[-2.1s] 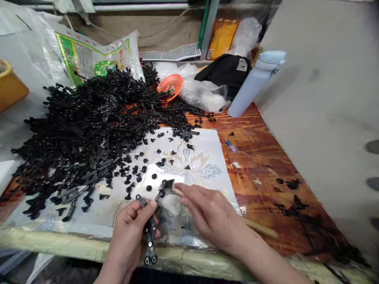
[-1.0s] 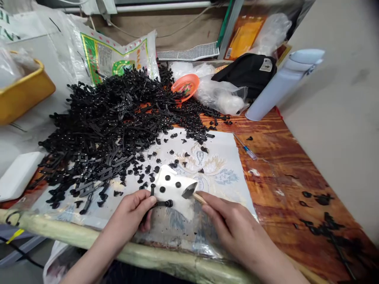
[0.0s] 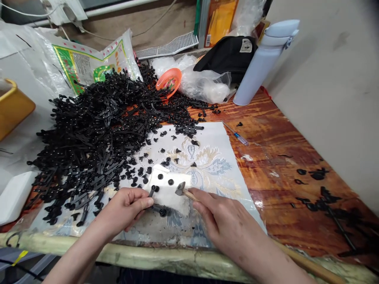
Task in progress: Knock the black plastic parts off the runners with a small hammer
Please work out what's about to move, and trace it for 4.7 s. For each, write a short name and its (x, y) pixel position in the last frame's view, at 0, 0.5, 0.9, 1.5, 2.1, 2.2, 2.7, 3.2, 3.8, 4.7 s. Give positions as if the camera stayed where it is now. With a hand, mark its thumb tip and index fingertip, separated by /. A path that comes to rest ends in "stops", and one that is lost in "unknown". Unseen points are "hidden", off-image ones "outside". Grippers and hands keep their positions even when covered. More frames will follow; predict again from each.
small hammer with wooden handle: (188, 194) (163, 188) (162, 187) (180, 191) (180, 193) (182, 190) (179, 174) (176, 177) (187, 187) (188, 187)
black plastic scissor linkage: (152, 204) (150, 206) (151, 206) (144, 197) (161, 239) (162, 237) (151, 224) (151, 217) (156, 206) (161, 206)
left hand: (156, 198)/(139, 213) (154, 201)/(138, 213) (154, 200)/(138, 213) (133, 193)/(137, 193) (170, 212)/(159, 237) (165, 205)/(166, 229) (155, 200)/(152, 212) (153, 193)/(154, 209) (157, 188)/(153, 202) (165, 187)/(158, 202)
right hand: (199, 203)/(188, 194) (175, 195)/(165, 184) (172, 195)/(163, 189) (158, 209)/(164, 199) (163, 214)/(166, 216) (165, 211)/(167, 214) (170, 187)/(169, 182) (170, 186)/(172, 186) (193, 197)/(190, 200) (193, 197)/(189, 200)

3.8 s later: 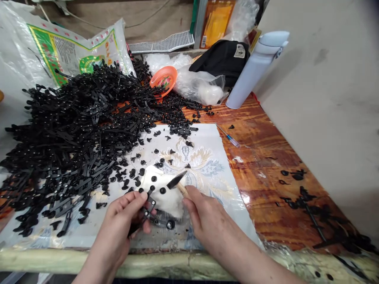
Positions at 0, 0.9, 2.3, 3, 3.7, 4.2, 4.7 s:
small hammer with wooden handle: (182, 189) (183, 189) (173, 195) (174, 181) (171, 179) (172, 179) (167, 168)
black plastic scissor linkage: (150, 211) (156, 211) (158, 216) (132, 207) (133, 194) (133, 195) (127, 194)
left hand: (151, 192)/(147, 206) (161, 191)/(153, 207) (158, 194)/(152, 206) (144, 190)/(139, 199) (150, 183)/(145, 187) (152, 183)/(144, 188) (150, 187)/(142, 192)
right hand: (189, 200)/(185, 204) (189, 200)/(184, 203) (184, 203)/(169, 187) (178, 188)/(174, 192) (180, 188)/(176, 190) (179, 185)/(177, 191) (173, 184)/(157, 165)

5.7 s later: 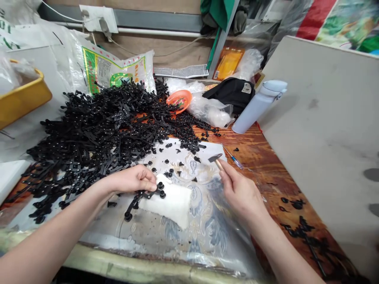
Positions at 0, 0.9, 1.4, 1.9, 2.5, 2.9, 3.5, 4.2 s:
small hammer with wooden handle: (219, 165) (241, 199) stops
black plastic scissor linkage: hidden hidden hidden (167, 156) (163, 220) (156, 218) (137, 217) (141, 217)
right hand: (220, 173)/(216, 162) (182, 163)/(178, 157) (162, 134)/(165, 131) (179, 150)/(175, 151) (168, 238)/(172, 227) unknown

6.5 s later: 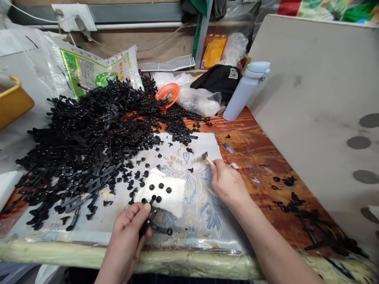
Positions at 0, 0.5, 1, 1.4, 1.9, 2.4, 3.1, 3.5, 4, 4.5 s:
small hammer with wooden handle: (210, 162) (206, 163) (205, 163) (180, 191) (170, 201) (162, 198) (186, 177) (182, 186) stops
black plastic scissor linkage: (150, 219) (153, 219) (153, 220) (155, 223) (155, 221) (155, 231) (154, 213) (157, 206) (164, 199) (165, 201)
left hand: (152, 202)/(148, 214) (159, 203)/(151, 215) (159, 203)/(151, 217) (158, 203)/(149, 220) (156, 203)/(147, 219) (159, 221)/(155, 229) (163, 200)/(159, 204) (167, 190)/(160, 197) (172, 187)/(166, 192) (173, 189)/(167, 193)
right hand: (214, 166)/(213, 166) (211, 169)/(208, 167) (209, 172)/(203, 163) (184, 201)/(172, 198) (179, 205)/(171, 204) (152, 212)/(163, 213) (183, 186)/(185, 195) (188, 195)/(186, 197) (191, 191)/(187, 195) (191, 191)/(186, 194)

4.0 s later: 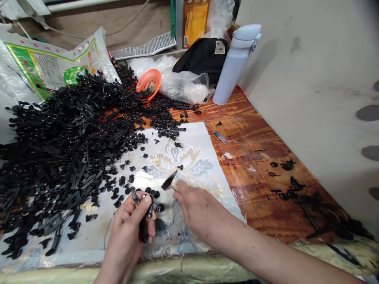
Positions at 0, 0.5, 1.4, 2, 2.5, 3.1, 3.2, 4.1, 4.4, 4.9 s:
small hammer with wooden handle: (174, 186) (174, 185) (174, 185) (174, 186) (173, 186) (173, 186) (173, 189) (163, 186) (159, 199) (168, 190)
black plastic scissor linkage: (146, 211) (147, 213) (147, 213) (147, 216) (147, 216) (148, 217) (147, 219) (142, 219) (141, 218) (140, 216)
left hand: (155, 195)/(150, 201) (156, 197)/(151, 202) (155, 198)/(150, 203) (155, 199)/(150, 205) (155, 198)/(150, 207) (156, 200)/(150, 206) (155, 200)/(150, 207) (153, 204)/(147, 209) stops
right hand: (179, 194)/(176, 198) (179, 194)/(175, 197) (178, 195)/(176, 198) (178, 195)/(176, 197) (178, 195)/(177, 195) (178, 196)/(177, 197) (177, 200)/(176, 202) (167, 197)/(170, 206) (166, 201)/(172, 211) (163, 203)/(170, 213)

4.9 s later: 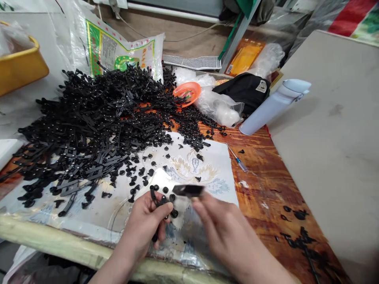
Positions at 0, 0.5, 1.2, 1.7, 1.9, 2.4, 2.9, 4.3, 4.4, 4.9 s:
small hammer with wooden handle: (194, 195) (176, 188) (188, 189) (185, 189) (185, 189) (187, 187) (192, 181) (189, 194) (186, 196) (177, 187)
black plastic scissor linkage: (161, 209) (169, 223) (158, 212) (158, 208) (159, 208) (160, 210) (158, 211) (157, 207) (156, 209) (146, 209)
left hand: (175, 200)/(166, 205) (180, 231)/(174, 225) (160, 200)/(156, 213) (163, 194)/(156, 209) (164, 196)/(157, 210) (165, 195)/(157, 211) (164, 196)/(155, 213) (157, 199)/(157, 203) (155, 197)/(153, 206) (155, 195)/(143, 207)
right hand: (191, 205)/(190, 217) (166, 201)/(171, 198) (190, 195)/(188, 202) (190, 202)/(185, 204) (190, 201)/(186, 204) (192, 197)/(186, 202) (188, 193)/(181, 197) (171, 203)/(180, 206) (172, 204)/(180, 209) (182, 198)/(177, 197)

